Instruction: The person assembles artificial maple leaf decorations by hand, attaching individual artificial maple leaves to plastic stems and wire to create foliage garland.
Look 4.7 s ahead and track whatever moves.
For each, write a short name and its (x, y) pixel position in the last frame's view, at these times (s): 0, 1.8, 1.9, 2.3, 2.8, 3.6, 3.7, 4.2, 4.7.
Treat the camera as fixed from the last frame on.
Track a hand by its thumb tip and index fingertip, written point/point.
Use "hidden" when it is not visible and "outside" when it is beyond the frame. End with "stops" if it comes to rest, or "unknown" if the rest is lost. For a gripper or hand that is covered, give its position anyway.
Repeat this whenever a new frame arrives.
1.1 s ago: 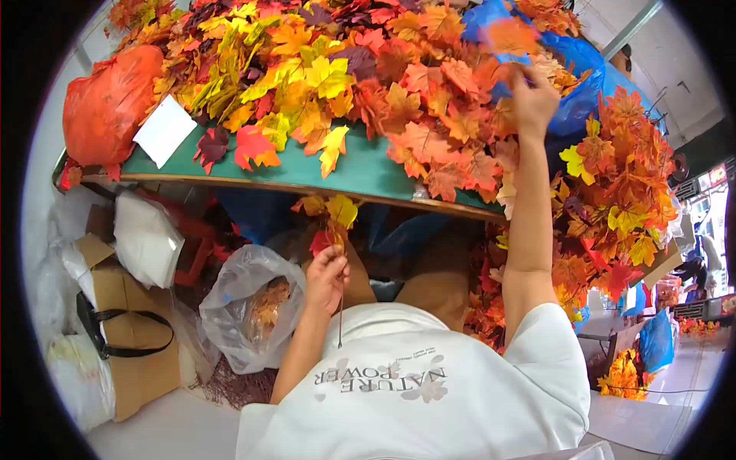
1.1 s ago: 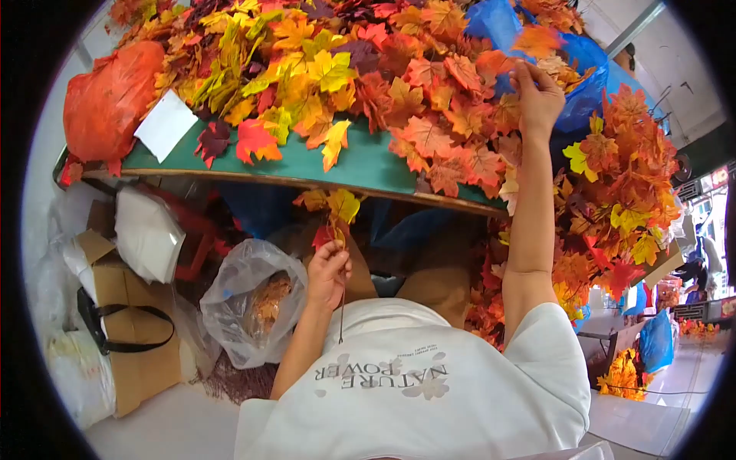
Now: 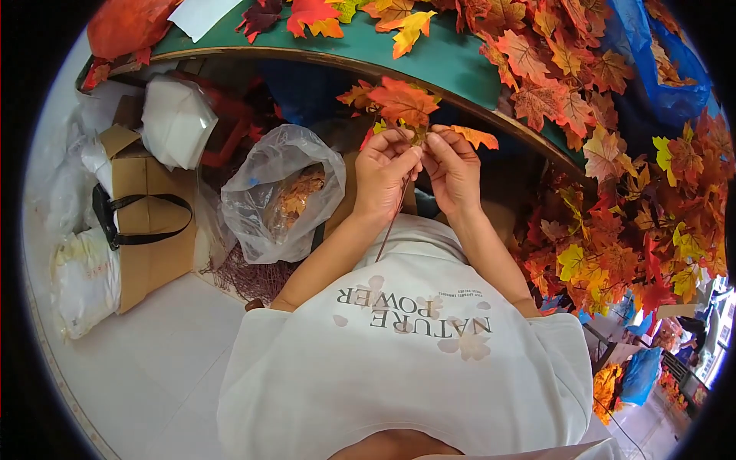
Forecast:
maple leaf garland: (385, 115) (382, 117) (382, 117) (389, 116) (396, 103) (381, 126) (382, 127) (376, 119) (376, 112)
orange maple leaf sprig: (428, 115) (430, 122) (430, 123) (428, 133) (412, 95) hidden hidden hidden hidden
tan and orange maple leaf sprig: (607, 155) (607, 155) (607, 155) (607, 155) (607, 155) (623, 156) (618, 158) (614, 155) (658, 190)
left hand: (416, 149)/(410, 134) (420, 148)/(415, 134) (420, 148)/(416, 134) (415, 149)/(412, 138) (405, 128)/(402, 121) (392, 158)/(400, 156) (391, 160)/(399, 159) (393, 162)/(399, 151) (391, 161)/(394, 150)
right hand: (433, 139)/(436, 131) (435, 144)/(435, 140) (435, 144)/(436, 140) (427, 148)/(429, 141) (418, 164)/(414, 153) (617, 177)/(626, 161) (618, 179)/(626, 165) (614, 171)/(620, 162) (638, 186)/(644, 183)

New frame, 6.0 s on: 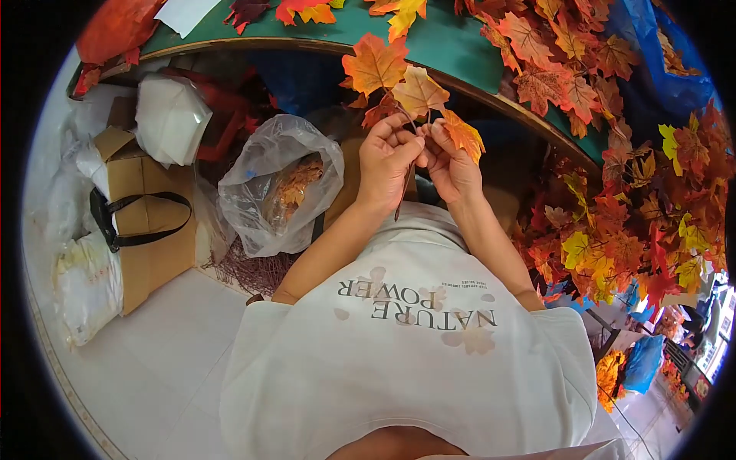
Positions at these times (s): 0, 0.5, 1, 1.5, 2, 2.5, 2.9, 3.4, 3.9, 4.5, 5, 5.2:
maple leaf garland: (377, 85) (381, 86) (391, 84) (401, 86) (380, 94) (364, 115) (387, 107) (375, 101) (373, 98) stops
tan and orange maple leaf sprig: (437, 113) (439, 115) (447, 124) (452, 129) (420, 99) hidden hidden hidden hidden hidden hidden hidden
coral and orange maple leaf sprig: hidden hidden hidden hidden hidden (577, 47) (575, 45) (586, 21) (453, 118) (431, 114) (432, 121) (432, 122)
left hand: (420, 140)/(415, 118) (422, 141)/(417, 118) (423, 144)/(418, 120) (423, 144)/(423, 121) (403, 120)/(400, 113) (382, 140)/(386, 138) (398, 148)/(402, 144) (386, 148)/(390, 140) (403, 137)/(404, 127) (398, 136)/(397, 123) (410, 140)/(407, 125) (411, 139)/(407, 125)
right hand: (439, 127)/(436, 120) (438, 129)/(438, 123) (434, 137)/(439, 129) (441, 143)/(443, 132) (418, 153)/(414, 147) (428, 154)/(429, 136) (589, 68)/(594, 64) (614, 62)/(615, 66) (449, 117)/(448, 110) (429, 126)/(425, 128) (433, 120)/(418, 124) (431, 120)/(417, 123)

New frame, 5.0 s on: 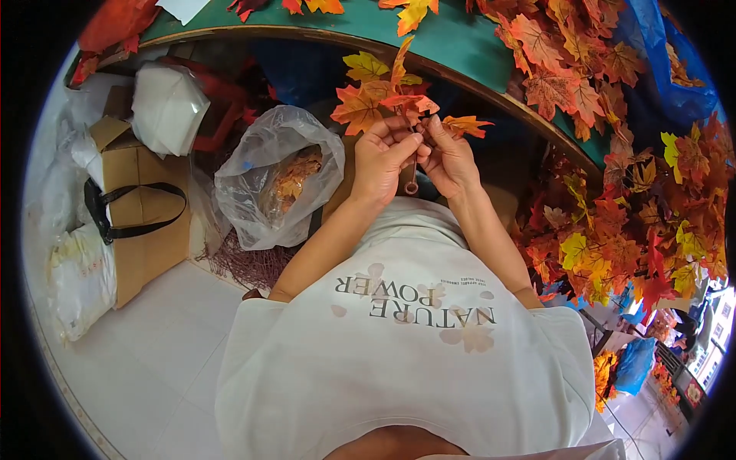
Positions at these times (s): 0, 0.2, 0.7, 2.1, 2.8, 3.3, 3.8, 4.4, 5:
maple leaf garland: (373, 92) (373, 90) (378, 92) (406, 130) (432, 125) (657, 229) (668, 355) (696, 240) (693, 245)
coral and orange maple leaf sprig: (437, 117) (437, 118) (434, 133) (458, 162) (470, 139) hidden hidden hidden hidden
left hand: (415, 136)/(412, 121) (416, 135)/(412, 120) (415, 136)/(414, 125) (442, 184)/(437, 171) (443, 157)/(442, 147) (554, 323)/(572, 303) (665, 243)/(713, 230) (683, 223)/(698, 238) (680, 236)/(689, 247)
right hand: (439, 116)/(423, 119) (437, 116)/(422, 119) (430, 136)/(424, 131) (459, 173)/(456, 167) (463, 188)/(477, 169) (717, 328)/(716, 311) unknown

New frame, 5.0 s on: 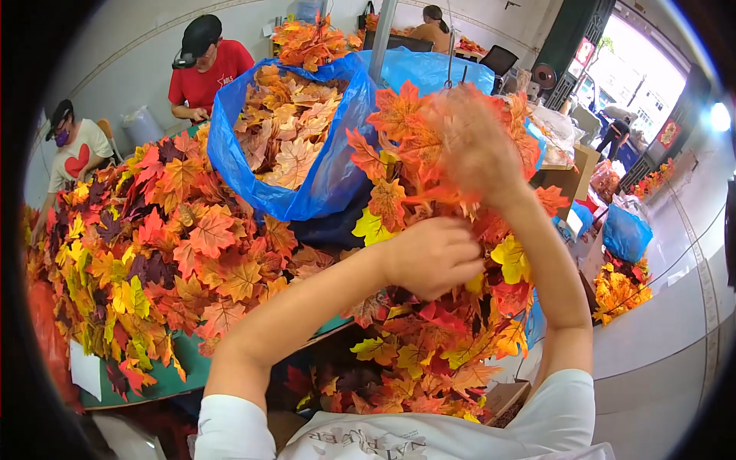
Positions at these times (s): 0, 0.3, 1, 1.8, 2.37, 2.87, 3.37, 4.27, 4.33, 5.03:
maple leaf garland: (489, 230) (477, 255) stops
left hand: (456, 267)/(477, 253) (407, 227)/(419, 221) (173, 453)/(178, 446) outside outside outside unknown
right hand: (438, 153)/(429, 113) (466, 250)/(451, 226) (503, 240)/(503, 230) (261, 451)/outside (254, 440)/(248, 441) (253, 443)/(242, 443) outside/(228, 459) outside outside outside

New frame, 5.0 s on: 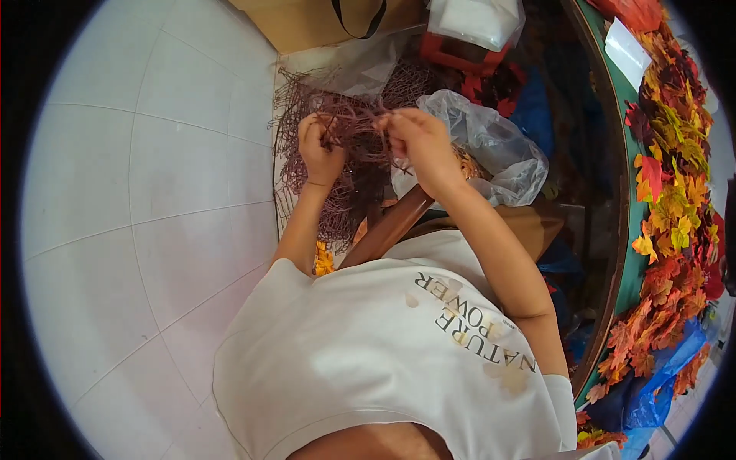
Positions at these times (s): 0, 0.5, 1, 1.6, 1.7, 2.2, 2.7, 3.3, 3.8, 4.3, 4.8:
tangled bundle of brown stems: (339, 155) (324, 166) (505, 309) stops
long brown plastic stem: (366, 124) (602, 205) (694, 320) (680, 368) (667, 327) (604, 398) (549, 448) (630, 411) (585, 426) (606, 427) (588, 418)
left hand: (332, 134)/(326, 127) (267, 121)/(269, 115) (392, 134)/(412, 112) (645, 387)/(633, 397) (641, 376)/(628, 378) (539, 10)/(550, 12) (451, 52)/(466, 48) (628, 411)/(612, 415) (587, 313)/(584, 317) (587, 436)/(608, 415) (585, 424)/(587, 422)
right hand: (390, 113)/(378, 125) (650, 225)/(642, 211) (704, 362)/(699, 347) (672, 395)/(670, 378) (662, 400)/(663, 383) outside outside (633, 427)/(633, 423) outside (568, 440)/(569, 453) (550, 402)/(552, 402)

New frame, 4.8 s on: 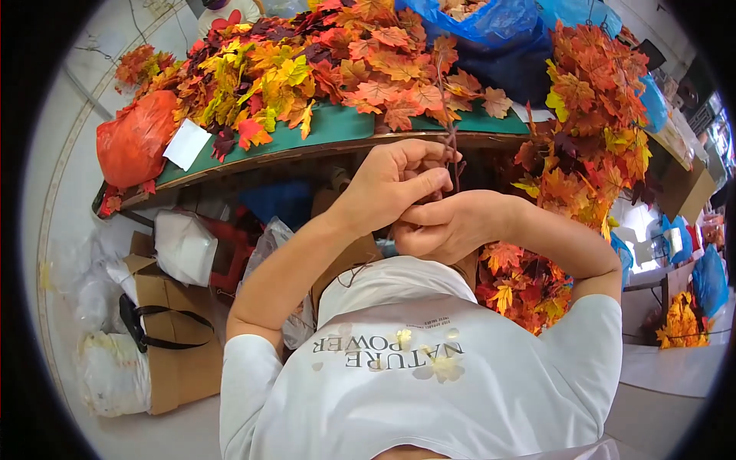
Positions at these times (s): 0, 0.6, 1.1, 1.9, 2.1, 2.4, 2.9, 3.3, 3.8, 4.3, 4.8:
long brown plastic stem: (451, 161) (397, 166) (442, 222) (431, 225) (426, 217) (417, 223) (383, 191) (392, 209) (378, 221) (385, 223) (384, 200)
small brown stem piece: hidden hidden hidden hidden hidden hidden (393, 161) (443, 166) (574, 314) (611, 376) hidden
left hand: (443, 174)/(454, 162) (387, 176)/(402, 190) (347, 181)/(369, 183) (385, 181)/(389, 157) (383, 177)/(389, 157) (391, 175)/(392, 154) (380, 180)/(407, 175) (395, 189)/(425, 193) (347, 191)/(355, 181) (351, 185)/(358, 183) (376, 174)/(381, 170)
right hand: (430, 232)/(427, 232) (441, 166)/(435, 174) (648, 155)/(639, 148) (526, 155)/(516, 159) (514, 155)/(506, 159) (497, 161)/(488, 166) (406, 225)/(405, 208) (460, 155)/(449, 161) unknown

